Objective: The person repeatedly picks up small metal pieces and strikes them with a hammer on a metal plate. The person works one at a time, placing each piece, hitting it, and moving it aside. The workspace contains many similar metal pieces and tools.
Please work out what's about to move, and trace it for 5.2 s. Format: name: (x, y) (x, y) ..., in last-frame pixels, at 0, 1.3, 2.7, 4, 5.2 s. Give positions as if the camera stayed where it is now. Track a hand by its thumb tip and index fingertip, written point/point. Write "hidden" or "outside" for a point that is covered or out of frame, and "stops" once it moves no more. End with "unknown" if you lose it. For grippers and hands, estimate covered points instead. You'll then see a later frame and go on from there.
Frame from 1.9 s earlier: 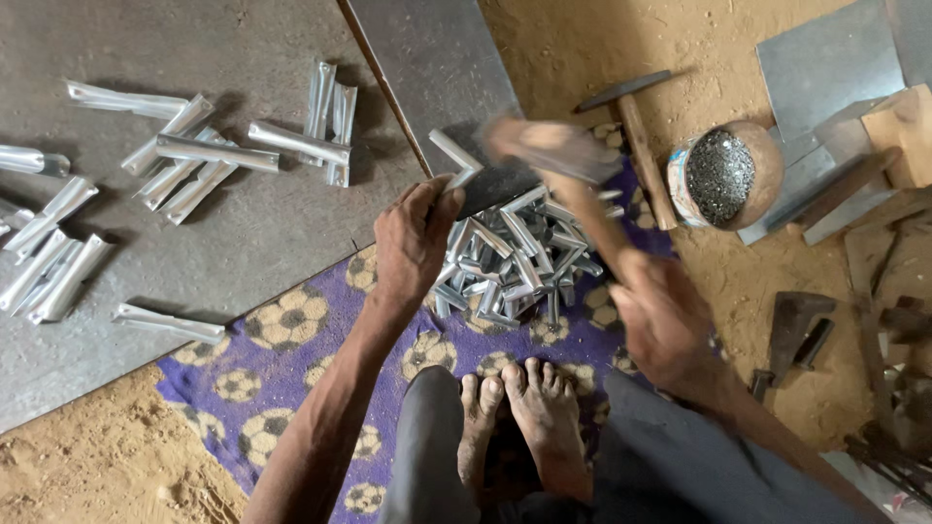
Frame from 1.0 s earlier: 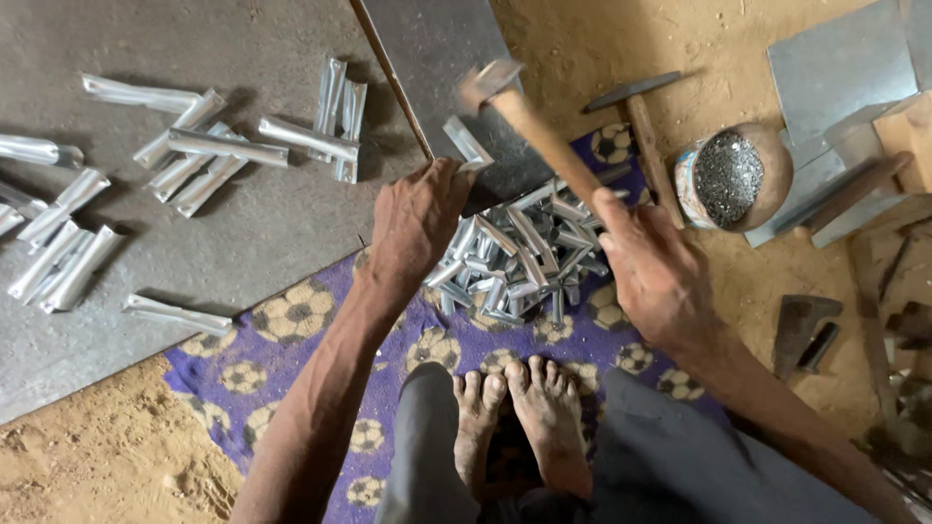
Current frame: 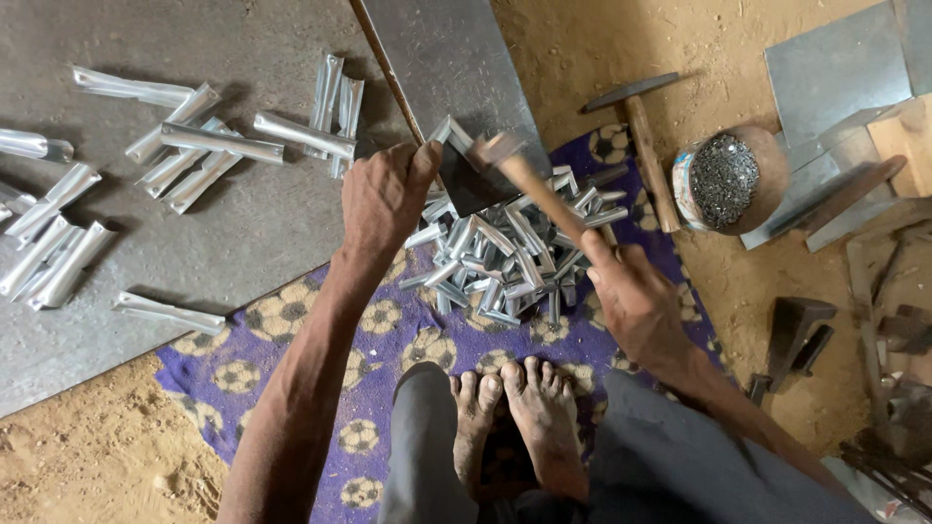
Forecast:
wooden-handled hammer with square face: (546, 199) (561, 164) (557, 173) (567, 177) (547, 178)
folded silver metal strip: (325, 105) (325, 105) (458, 168) stops
left hand: (434, 143)/(416, 191) (388, 109)/(386, 102) (426, 187)/(426, 176) (448, 192)/(441, 201) (453, 190)/(445, 202)
right hand: (597, 270)/(599, 234) (598, 248)/(598, 203) (588, 255)/(591, 211) (606, 262)/(613, 220) (602, 257)/(604, 216)

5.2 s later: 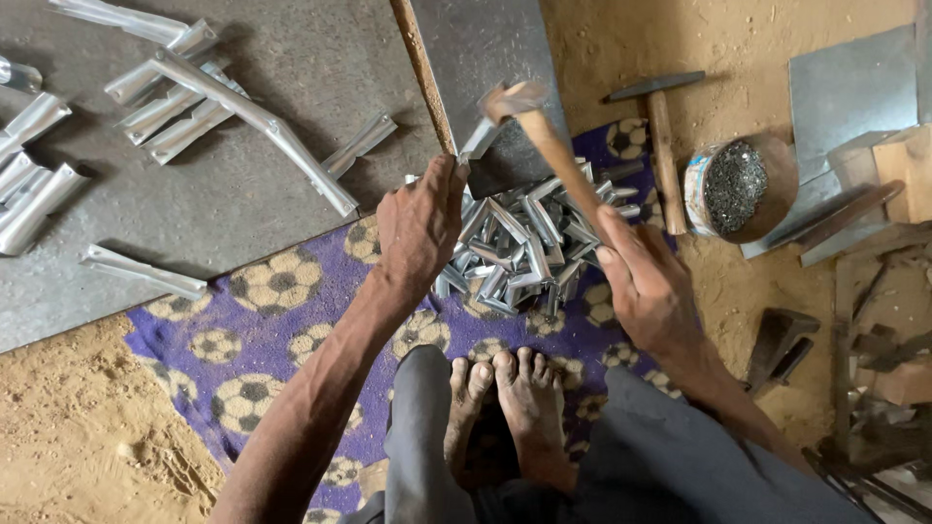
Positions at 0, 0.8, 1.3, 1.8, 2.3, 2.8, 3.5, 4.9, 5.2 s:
wooden-handled hammer with square face: (565, 167) (554, 166) (560, 180) (557, 171) (557, 171) (557, 171) (626, 178) (582, 187) (551, 168)
folded silver metal strip: (472, 150) (464, 152) (449, 139) (522, 273) (536, 276) (538, 237) (476, 135) (489, 143) (490, 142)
left hand: (460, 170)/(450, 181) (448, 167)/(463, 201) (434, 164)/(445, 192) (511, 276)/(496, 256) (521, 283)/(519, 250) (527, 275)/(538, 252) (460, 149)/(456, 191) (472, 158)/(463, 164) (473, 157)/(461, 173)
right hand: (609, 254)/(617, 213) (601, 248)/(608, 210) (595, 255)/(602, 209) (540, 294)/(539, 257) (524, 294)/(504, 263) (547, 245)/(537, 196) (636, 268)/(670, 220) (606, 278)/(616, 236) (592, 251)/(603, 210)

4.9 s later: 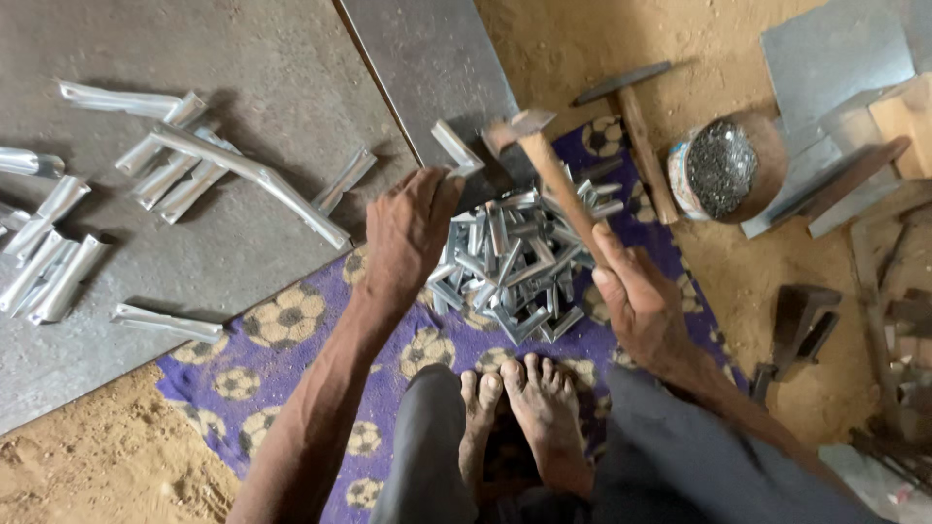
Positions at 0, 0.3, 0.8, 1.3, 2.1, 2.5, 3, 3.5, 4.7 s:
wooden-handled hammer with square face: (562, 189) (526, 176) (565, 180) (561, 205) (555, 160) (529, 153) (542, 161) (546, 170) (538, 188)
folded silver metal strip: (467, 160) (468, 159) (467, 161) (436, 118) (443, 131) (445, 130) hidden hidden hidden
folded silver metal strip: (306, 208) (306, 208) (306, 208) (306, 208) (306, 208) (306, 208) (312, 213) (336, 193) (448, 183)
left hand: (453, 176)/(448, 183) (455, 175)/(447, 192) (450, 177)/(445, 184) (423, 161)/(421, 190) (424, 146)/(409, 196) (430, 149)/(417, 194) (300, 210)/(323, 176) (329, 214)/(353, 204) (447, 204)/(437, 209)
right hand: (601, 276)/(604, 232) (582, 250)/(582, 210) (607, 271)/(606, 227) (597, 280)/(597, 236) (595, 246)/(596, 205) (572, 232)/(568, 184) (584, 241)/(582, 192) (586, 247)/(584, 199) (593, 266)/(589, 226)

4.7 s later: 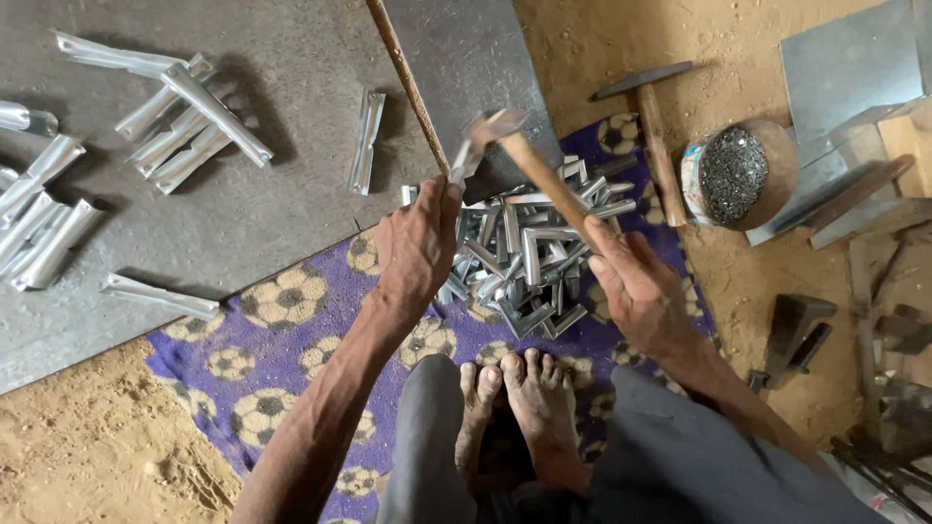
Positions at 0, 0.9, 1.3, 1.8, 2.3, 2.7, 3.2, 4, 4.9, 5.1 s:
wooden-handled hammer with square face: (550, 182) (566, 182) (552, 184) (548, 213) (554, 188) (549, 169) (545, 177) (545, 177) (561, 179) (610, 197)
folded silver metal strip: (460, 170) (462, 166) (453, 171) (455, 168) (464, 174) (449, 191) (521, 281) (547, 275) (479, 167) (480, 163)
left hand: (455, 193)/(444, 197) (450, 193)/(449, 215) (442, 189)/(453, 219) (443, 185)/(453, 219) (456, 193)/(440, 219) (426, 214)/(425, 224) (510, 286)/(499, 261) (531, 302)/(531, 250) (464, 183)/(467, 221) (464, 178)/(472, 214)
right hand: (599, 264)/(598, 223) (607, 260)/(613, 221) (597, 260)/(598, 225) (590, 275)/(592, 237) (595, 264)/(601, 224) (571, 245)/(577, 195) (516, 301)/(503, 259) (520, 301)/(514, 268) (578, 257)/(589, 210) (639, 284)/(657, 230)

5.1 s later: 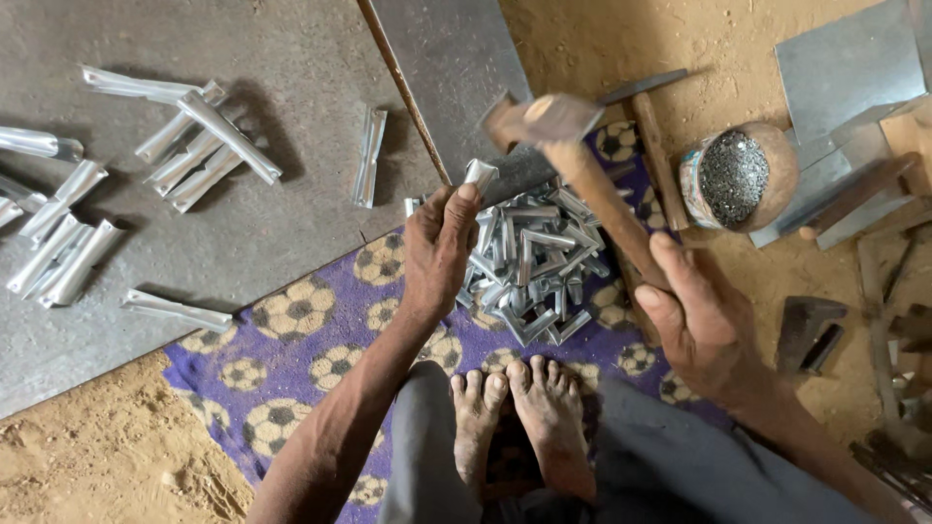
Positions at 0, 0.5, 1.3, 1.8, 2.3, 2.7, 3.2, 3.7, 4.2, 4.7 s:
wooden-handled hammer with square face: (609, 204) (682, 211) (558, 203) (563, 191) (572, 213) (578, 211) (595, 226) (574, 170) (537, 154) (555, 191)
folded silver metal strip: (479, 175) (487, 170) (486, 167) (489, 166) (494, 167) (445, 116) (459, 129) (457, 127) (458, 130) (566, 348)
left hand: (465, 189)/(475, 224) (467, 196)/(463, 185) (471, 184)/(460, 203) (466, 186)/(461, 188) (466, 204)/(458, 193) (415, 133)/(418, 180) (442, 149)/(429, 201) (444, 150)/(425, 207) (463, 165)/(445, 199) (377, 151)/(360, 153)
right hand: (640, 289)/(655, 235) (674, 304)/(695, 279) (611, 282)/(619, 242) (609, 275)/(612, 230) (606, 291)/(612, 249) (608, 290)/(616, 245) (619, 289)/(630, 259) (603, 253)/(609, 213) (584, 239)/(584, 189) (589, 265)/(601, 215)

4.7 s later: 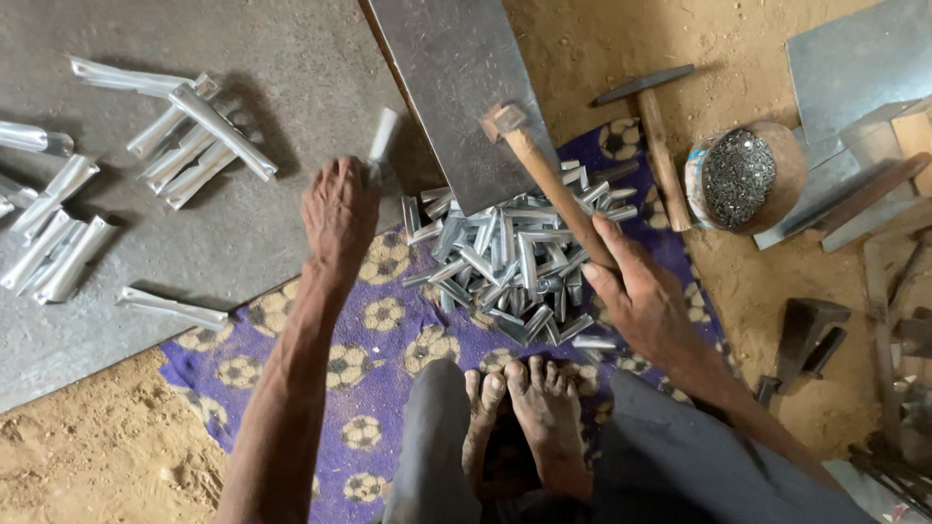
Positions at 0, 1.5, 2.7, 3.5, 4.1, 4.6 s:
folded silver metal strip: (376, 157) (465, 173) (447, 180) (551, 309) (530, 285) (464, 167)
left hand: (375, 147)/(357, 148) (451, 195)/(441, 194) (438, 189)/(451, 212) (554, 308)/(539, 287) (552, 287)/(532, 240) (446, 185)/(454, 214)
right hand: (590, 266)/(602, 215) (616, 260)/(624, 266) (605, 276)/(603, 280) (551, 323)/(535, 283) (569, 251)/(567, 217) (573, 276)/(577, 249)

